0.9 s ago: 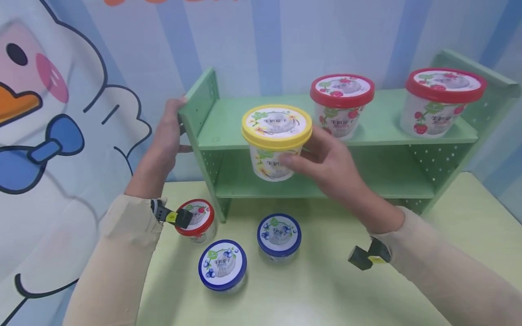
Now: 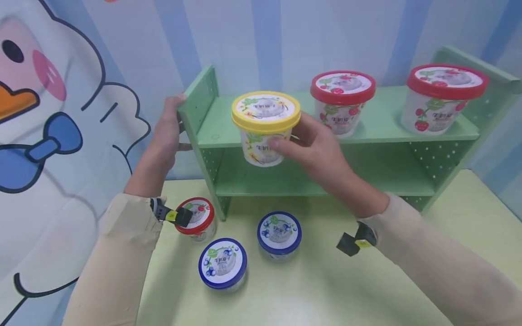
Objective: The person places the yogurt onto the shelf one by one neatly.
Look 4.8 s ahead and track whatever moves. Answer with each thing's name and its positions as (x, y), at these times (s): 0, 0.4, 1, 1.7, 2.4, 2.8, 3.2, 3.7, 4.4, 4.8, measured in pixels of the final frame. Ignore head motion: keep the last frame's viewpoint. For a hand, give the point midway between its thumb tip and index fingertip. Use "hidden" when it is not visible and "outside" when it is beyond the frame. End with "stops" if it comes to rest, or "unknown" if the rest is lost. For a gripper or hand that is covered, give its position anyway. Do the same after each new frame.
yogurt cup with yellow lid: (265, 129) (264, 122) (258, 118) (252, 109) (247, 107) stops
right hand: (270, 130) (268, 124) (262, 120) (254, 111) (248, 109) (247, 109) (248, 111) (247, 111) (254, 107) (263, 108)

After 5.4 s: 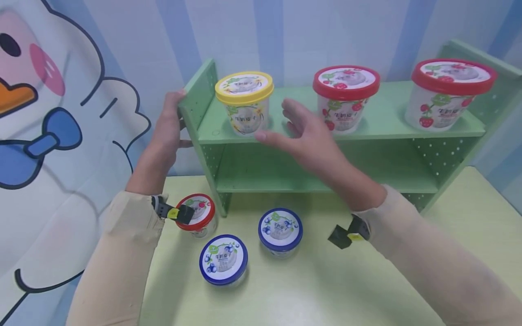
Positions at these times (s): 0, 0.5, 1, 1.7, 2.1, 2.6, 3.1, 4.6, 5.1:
right hand: (270, 119) (275, 135) (284, 154) (290, 177) (292, 190) (296, 202) (296, 212) (289, 228) (286, 228)

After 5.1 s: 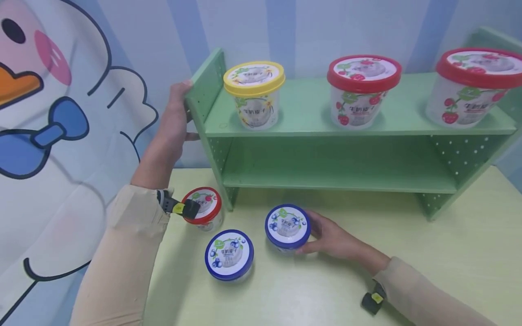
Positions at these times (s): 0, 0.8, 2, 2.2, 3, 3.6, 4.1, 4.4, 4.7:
yogurt cup with blue lid: (288, 228) (288, 228) (290, 220) (289, 219) (288, 202) (287, 188) (288, 176) (289, 172) (287, 168)
right hand: (293, 225) (291, 226) (294, 218) (294, 216) (291, 202) (290, 192) (292, 180) (293, 177) (291, 174)

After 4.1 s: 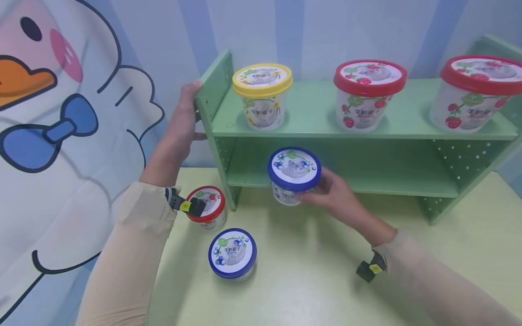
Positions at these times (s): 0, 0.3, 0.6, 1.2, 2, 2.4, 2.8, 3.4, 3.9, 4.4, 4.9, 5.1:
yogurt cup with blue lid: (294, 176) (294, 172) (292, 168) (285, 164) (278, 161) (276, 159) (274, 159) (268, 159) stops
right hand: (295, 181) (297, 178) (295, 175) (288, 170) (282, 164) (279, 161) (276, 160) (272, 161) (272, 161) (272, 160) (279, 157) (282, 158)

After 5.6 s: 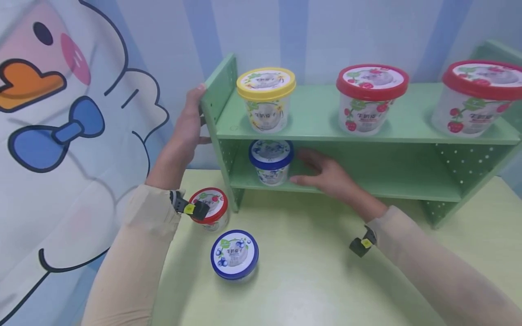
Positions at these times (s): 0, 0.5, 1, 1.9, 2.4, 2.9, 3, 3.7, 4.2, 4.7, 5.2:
yogurt cup with blue lid: (235, 256) (235, 256) (235, 256) (235, 256) (235, 256) (235, 256) (235, 256) (235, 256) (232, 256) (235, 256) (245, 250)
right hand: (292, 165) (296, 170) (298, 177) (288, 202) (270, 228) (258, 242) (256, 243) (245, 251) (241, 251) (243, 250) (252, 245)

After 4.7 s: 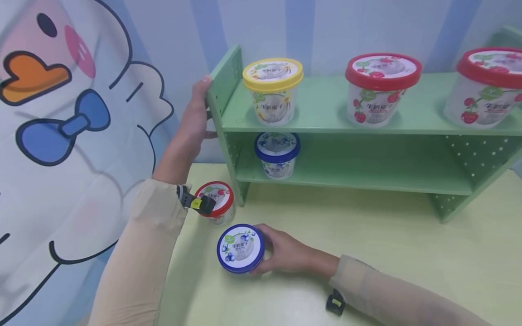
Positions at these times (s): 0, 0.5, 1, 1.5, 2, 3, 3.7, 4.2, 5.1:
yogurt cup with blue lid: (241, 250) (251, 244) (267, 239) (280, 236) (297, 227) (323, 201) (334, 190) (342, 183) (358, 170)
right hand: (249, 244) (258, 238) (272, 234) (285, 230) (300, 223) (325, 200) (336, 193) (342, 186) (357, 175)

